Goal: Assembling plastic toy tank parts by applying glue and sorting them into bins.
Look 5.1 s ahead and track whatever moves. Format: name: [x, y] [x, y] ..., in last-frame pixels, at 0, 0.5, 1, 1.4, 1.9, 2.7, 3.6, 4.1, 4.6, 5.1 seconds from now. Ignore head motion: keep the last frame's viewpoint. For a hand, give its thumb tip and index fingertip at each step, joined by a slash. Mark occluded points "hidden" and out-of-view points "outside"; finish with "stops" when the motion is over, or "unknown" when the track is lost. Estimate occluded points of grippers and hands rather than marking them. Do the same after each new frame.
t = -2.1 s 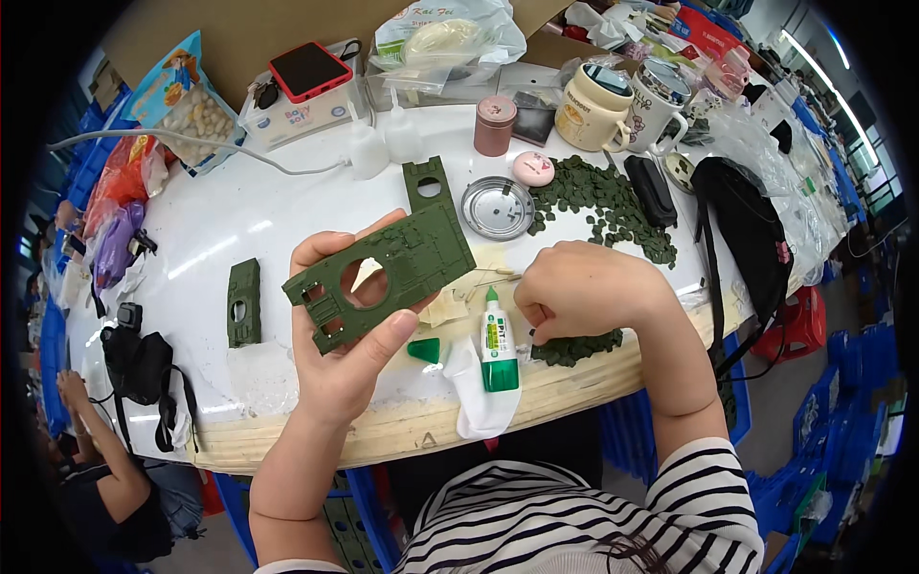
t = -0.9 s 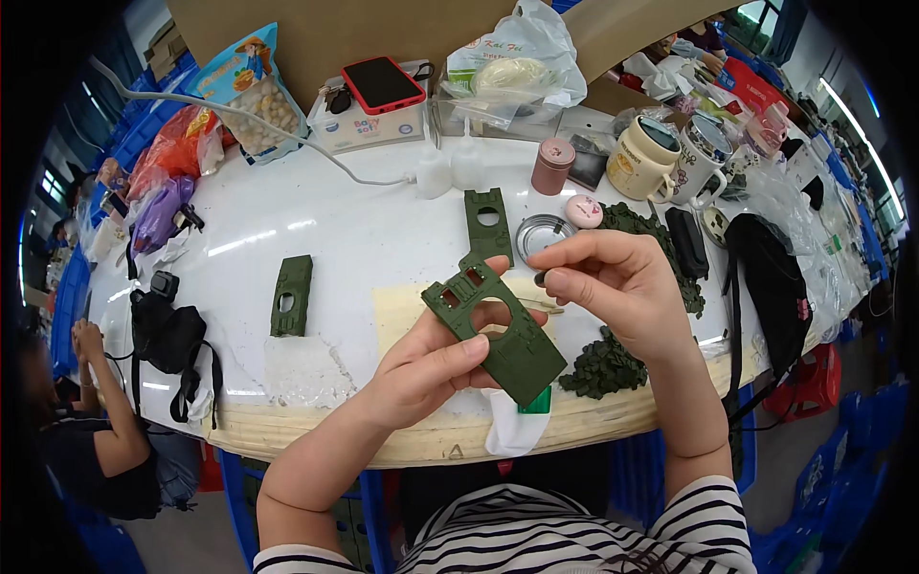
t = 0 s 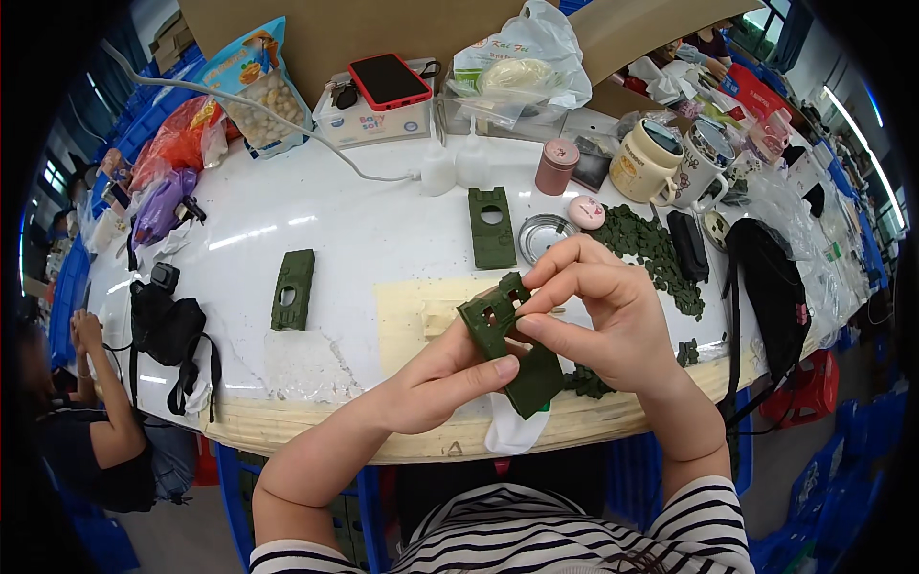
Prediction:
green plastic toy tank hull: [513, 343] [512, 339] [512, 342] [514, 344] [517, 347] [515, 345] [512, 343] [512, 346] [516, 355] [481, 345]
small green plastic hatch piece: [518, 316] [525, 309] [513, 332] [511, 327] [512, 325] [508, 325] [504, 321] [502, 325] hidden hidden
left hand: [511, 361]/[525, 296] [514, 354]/[518, 278] [520, 365]/[532, 289] [523, 367]/[538, 294] [524, 368]/[539, 300] [523, 366]/[540, 300] [525, 362]/[536, 300] [525, 368]/[541, 308] [516, 371]/[536, 304] [436, 289]/[512, 300]
right hand: [530, 329]/[528, 315] [538, 320]/[534, 303] [531, 341]/[536, 328] [526, 337]/[532, 327] [525, 335]/[532, 325] [522, 336]/[531, 326] [518, 332]/[527, 325] [518, 335]/[532, 327] [557, 305]/[578, 295] [688, 346]/[695, 343]

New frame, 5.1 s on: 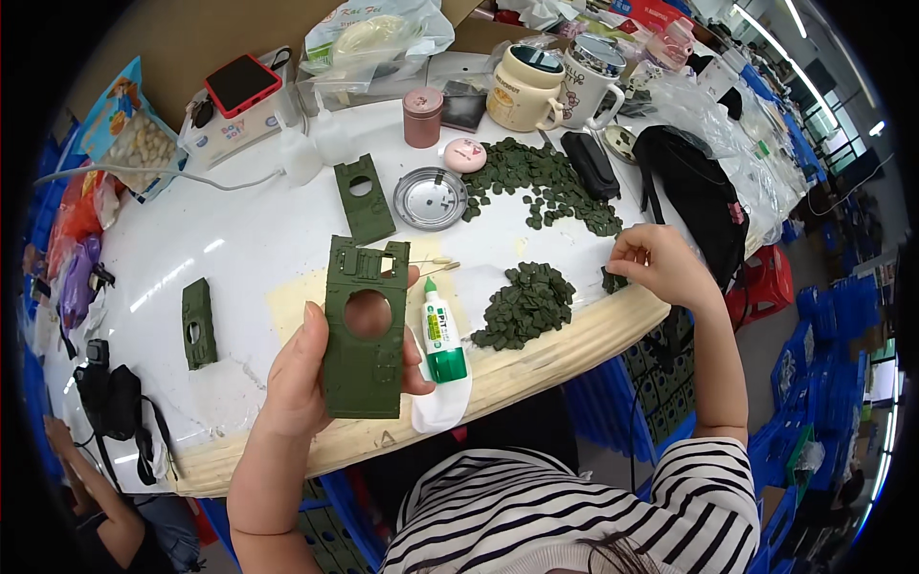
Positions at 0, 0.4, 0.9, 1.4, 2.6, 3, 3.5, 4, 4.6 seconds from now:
green plastic toy tank hull: [365, 330] [363, 329] [346, 313] [348, 319] [281, 267] [297, 271] [318, 277] [324, 278] [326, 280]
small green plastic hatch piece: hidden hidden [397, 214] [411, 266] [401, 239] [398, 246] [392, 286] [393, 294] [393, 297]
left hand: [292, 288]/[393, 270] [294, 283]/[396, 273] [286, 273]/[369, 264] [255, 265]/[369, 252] [285, 279]/[298, 213] [326, 291]/[302, 215] [354, 308]/[323, 223] [361, 312]/[338, 224] [366, 316]/[339, 227]
right hand: [613, 268]/[621, 263] [603, 268]/[610, 264] [430, 221]/[416, 209] [423, 279]/[402, 244] [410, 254]/[384, 220] [411, 257]/[396, 235] [412, 291]/[410, 277] [410, 300]/[413, 288] [412, 303]/[415, 287]

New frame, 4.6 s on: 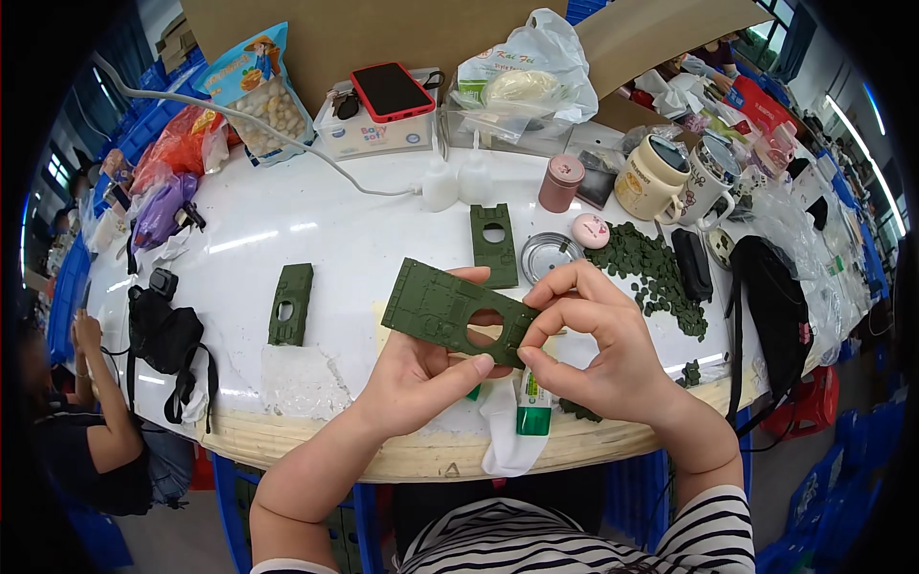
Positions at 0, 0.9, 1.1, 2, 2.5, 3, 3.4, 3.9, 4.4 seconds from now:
green plastic toy tank hull: [458, 316] [446, 302] [446, 309] [368, 277] [370, 275] [377, 281] stops
green plastic toy tank hull: [290, 304] [290, 304] [290, 304] [290, 304] [290, 304] [290, 304] [290, 304] [294, 305] [325, 287]
left hand: [486, 360]/[481, 271] [471, 344]/[469, 263] [470, 357]/[470, 265] [377, 276]/[377, 280] [365, 279]/[354, 264] [363, 281]/[350, 269] [278, 256]/[267, 260] [311, 304]/[273, 275] [327, 244]/[310, 260]
right hand: [532, 360]/[539, 347] [527, 368]/[510, 346] [526, 378]/[507, 355] [552, 294]/[554, 285] [551, 288]/[557, 282] [547, 293]/[552, 289] [549, 293]/[554, 289] [566, 269]/[572, 265] [577, 258]/[584, 255]

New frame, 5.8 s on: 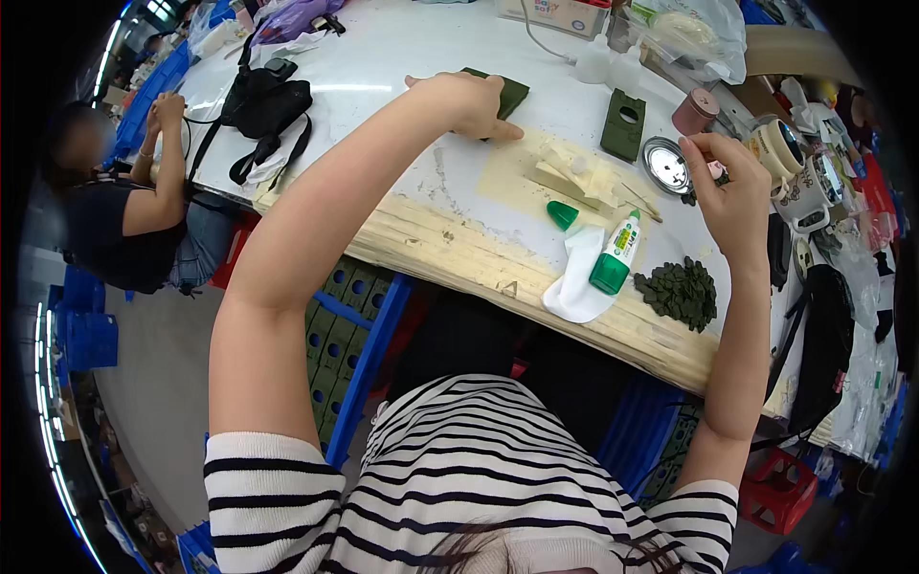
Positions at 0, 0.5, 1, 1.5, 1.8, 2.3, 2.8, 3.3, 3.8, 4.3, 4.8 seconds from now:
green plastic toy tank hull: [505, 98] [267, 169] [264, 435] [262, 424] hidden hidden hidden hidden hidden hidden hidden
green plastic toy tank hull: [472, 76] [239, 192] hidden hidden hidden hidden hidden hidden hidden hidden hidden
blue tray of green tank hulls: hidden hidden hidden hidden hidden [664, 463] [664, 463] [664, 463] [664, 463] [684, 449] [708, 486]
black cable: hidden hidden hidden hidden hidden hidden hidden hidden [722, 487] [722, 487] [781, 482]
left hand: [511, 131]/[475, 103] [275, 214]/[260, 214] [269, 431]/[268, 444] [276, 427]/[272, 435] [310, 469]/[298, 475] [303, 455]/[290, 458] outside outside outside [465, 464]/[508, 434] [528, 469]/[553, 452]
right hand: [689, 146]/[694, 147] [698, 142]/[698, 132] [712, 139]/[705, 122] [703, 138]/[697, 125] [699, 140]/[694, 129] [683, 146]/[689, 145] [695, 141]/[697, 140] [833, 323]/[827, 313] [737, 546]/[736, 539] [652, 519]/[645, 530] [818, 540]/[823, 529]

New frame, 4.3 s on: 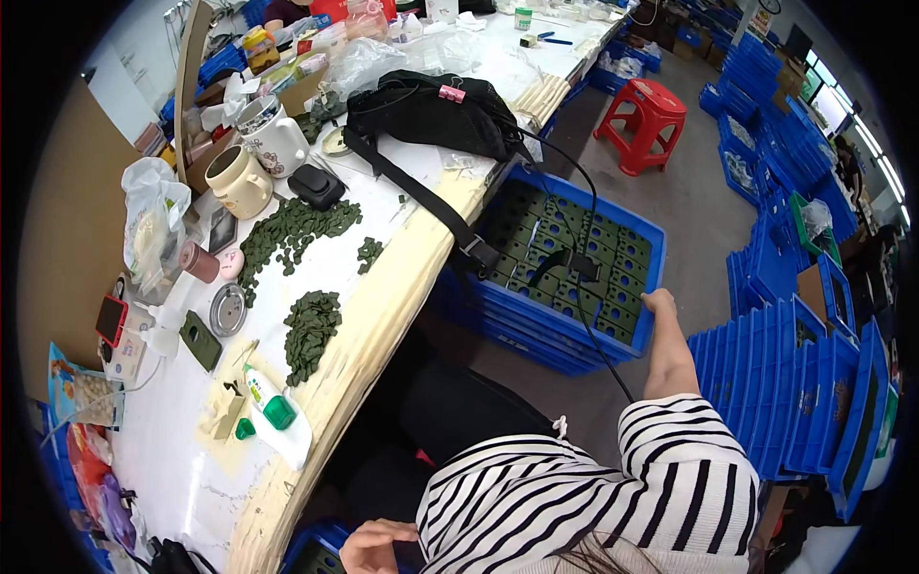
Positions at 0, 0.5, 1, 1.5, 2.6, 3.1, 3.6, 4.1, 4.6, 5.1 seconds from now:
blue tray of green tank hulls: [567, 258] [567, 268] [567, 268] [567, 268] [567, 268] [567, 268] [578, 260] [578, 259] [585, 258] [618, 259]
black cable: [586, 294] [579, 162] [642, 305] [699, 206] [715, 177] [606, 309] [590, 343] [578, 348] [585, 356] [591, 361]
left hand: [392, 571]/[386, 528] [458, 503]/[456, 470] [478, 490]/[477, 465] [505, 468]/[507, 444] [549, 460]/[552, 424] [669, 415]/[681, 398] [586, 335]/[575, 333] [578, 342]/[570, 339] [579, 349]/[574, 342] [585, 348]/[575, 343]
right hand: [645, 289]/[658, 294] [666, 82]/[653, 76] [581, 366]/[594, 368] [667, 166]/[655, 184] [668, 140]/[667, 161] [554, 265]/[567, 250] [646, 307]/[655, 309] [647, 305]/[647, 302] [655, 294]/[653, 296] [691, 320]/[678, 306]

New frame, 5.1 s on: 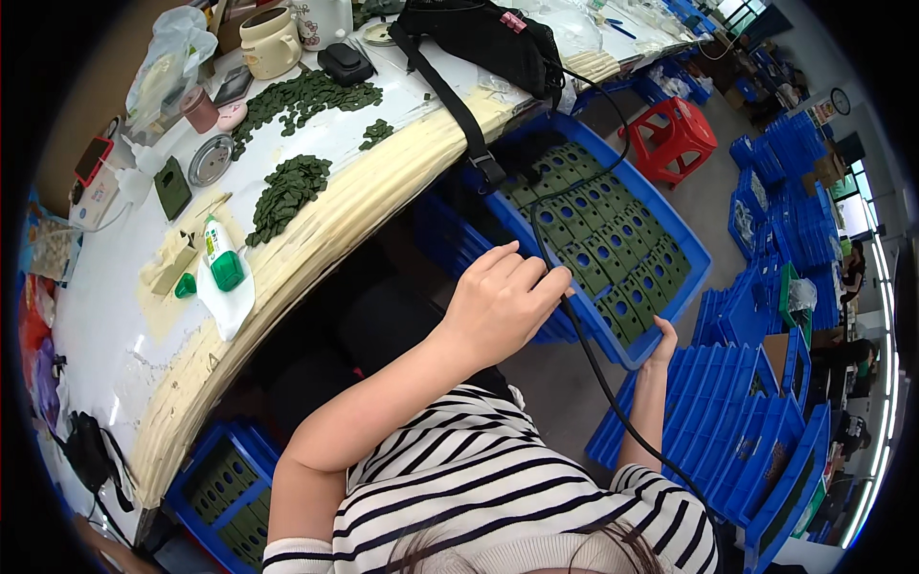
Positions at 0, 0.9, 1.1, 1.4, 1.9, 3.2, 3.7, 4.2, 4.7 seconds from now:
blue tray of green tank hulls: [600, 237] [764, 149] [727, 83] [482, 2] [191, 454] outside [284, 568] [271, 561] [270, 551]
black cable: [566, 301] [609, 308] [591, 284] [591, 284] hidden hidden hidden hidden hidden
left hand: [560, 290]/[553, 280] [582, 323]/[603, 282] [549, 204]/[513, 138] unknown
right hand: [656, 317]/[646, 301] [785, 298]/[779, 276] [788, 262]/[781, 240] [726, 182]/[709, 159] [526, 275]/[466, 272] [290, 475]/[291, 458] [230, 477]/[218, 442] [219, 455]/[217, 426] [226, 441]/[218, 408]

